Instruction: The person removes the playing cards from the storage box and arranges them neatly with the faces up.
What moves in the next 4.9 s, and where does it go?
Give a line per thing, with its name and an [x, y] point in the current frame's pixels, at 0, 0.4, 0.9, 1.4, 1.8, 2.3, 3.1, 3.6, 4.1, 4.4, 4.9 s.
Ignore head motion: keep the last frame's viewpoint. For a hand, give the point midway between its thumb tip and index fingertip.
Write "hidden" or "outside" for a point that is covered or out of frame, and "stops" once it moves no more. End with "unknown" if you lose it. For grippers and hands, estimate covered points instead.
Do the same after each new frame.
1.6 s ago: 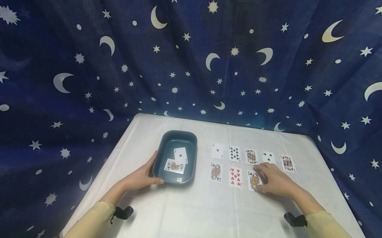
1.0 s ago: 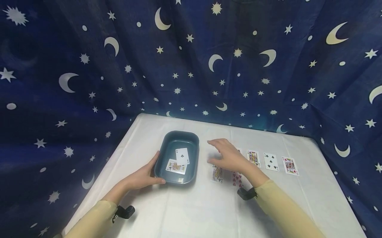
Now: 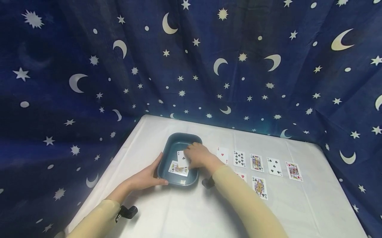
ace of clubs card: [183, 159] [183, 158] [183, 160] [183, 161] [183, 163] [182, 165] [180, 168] [178, 168] [177, 164] [196, 156] [253, 166]
right hand: [187, 162] [187, 161] [187, 160] [187, 162] [186, 164] [186, 164] [185, 168] [184, 169] [182, 165] [201, 157] [259, 167]

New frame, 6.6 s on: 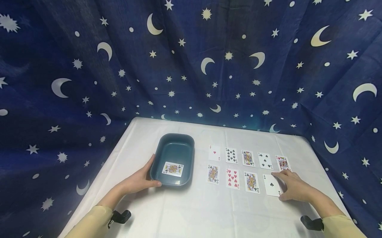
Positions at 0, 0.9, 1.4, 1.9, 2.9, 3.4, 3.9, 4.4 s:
jack of clubs card: [173, 169] [173, 169] [167, 168] [167, 164] [169, 167] [171, 169] [169, 163] [232, 153]
right hand: [279, 188] [214, 158] [175, 171] [176, 165] [178, 167] [177, 170] [176, 164] [239, 153]

